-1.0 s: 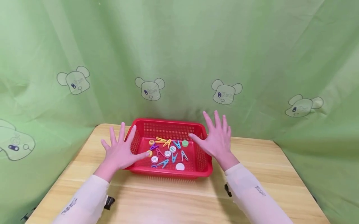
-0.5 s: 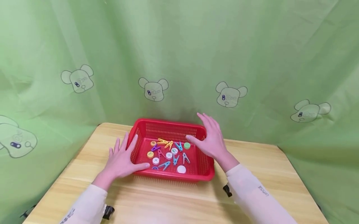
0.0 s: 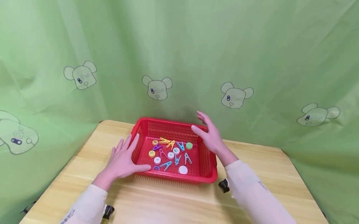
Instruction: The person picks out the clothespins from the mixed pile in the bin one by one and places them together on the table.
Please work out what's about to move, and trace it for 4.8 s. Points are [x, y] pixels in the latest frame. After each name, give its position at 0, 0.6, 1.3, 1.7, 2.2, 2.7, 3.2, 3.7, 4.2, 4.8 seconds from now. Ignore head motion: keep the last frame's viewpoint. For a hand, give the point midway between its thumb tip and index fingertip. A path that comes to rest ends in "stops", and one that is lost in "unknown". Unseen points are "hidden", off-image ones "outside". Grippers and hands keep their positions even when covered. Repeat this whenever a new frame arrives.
right hand: [204, 119] [203, 111] [198, 117] [196, 125] [191, 130] [188, 129] [184, 131] [181, 137] [182, 141] [181, 146]

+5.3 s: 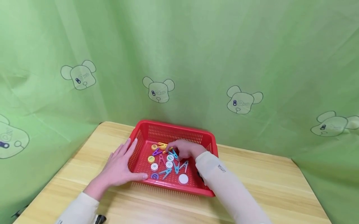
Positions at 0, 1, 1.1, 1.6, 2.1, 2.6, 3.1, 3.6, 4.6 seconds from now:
turquoise clothespin: [174, 154] [173, 154] [173, 154] [169, 154] [173, 153] [177, 150] [184, 153] [190, 155] [212, 152]
right hand: [181, 155] [181, 155] [181, 155] [181, 153] [185, 149] [189, 144] [195, 144] [198, 146] [215, 146]

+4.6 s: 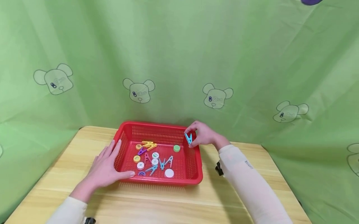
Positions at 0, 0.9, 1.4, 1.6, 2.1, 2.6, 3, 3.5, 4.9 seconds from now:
turquoise clothespin: [188, 138] [199, 140] [205, 144] [205, 146] [207, 150] [210, 155] [210, 156] [211, 156] [212, 153]
right hand: [196, 140] [206, 141] [211, 144] [212, 146] [214, 151] [216, 156] [216, 157] [216, 156] [221, 156]

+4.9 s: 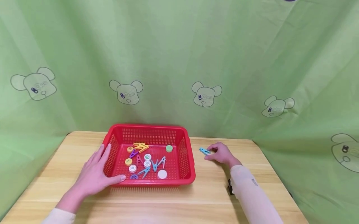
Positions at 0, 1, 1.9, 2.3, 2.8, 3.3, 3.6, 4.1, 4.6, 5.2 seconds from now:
right hand: [214, 154] [211, 151] [210, 150] [209, 149] [209, 146] [210, 142] [209, 139] [205, 134] [194, 135] [179, 142]

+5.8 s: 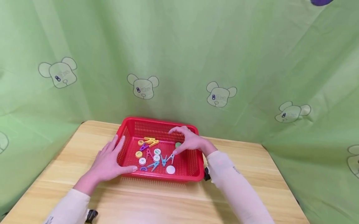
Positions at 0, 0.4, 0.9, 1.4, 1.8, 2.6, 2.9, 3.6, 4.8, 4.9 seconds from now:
right hand: [180, 142] [179, 144] [179, 134] [172, 139] [170, 143] [169, 148] [168, 147] [168, 146] [173, 152] [173, 152]

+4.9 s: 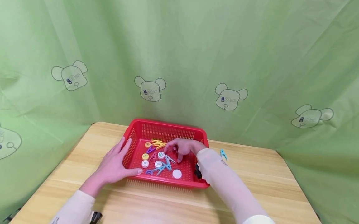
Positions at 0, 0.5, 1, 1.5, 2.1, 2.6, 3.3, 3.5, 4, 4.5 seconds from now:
pale gray-blue clothespin: [169, 160] [169, 160] [169, 160] [167, 158] [168, 159] [166, 160] [163, 157] [163, 156] [164, 150] [171, 147]
right hand: [179, 156] [178, 157] [177, 159] [178, 159] [177, 159] [176, 158] [173, 155] [173, 154] [175, 148] [178, 144]

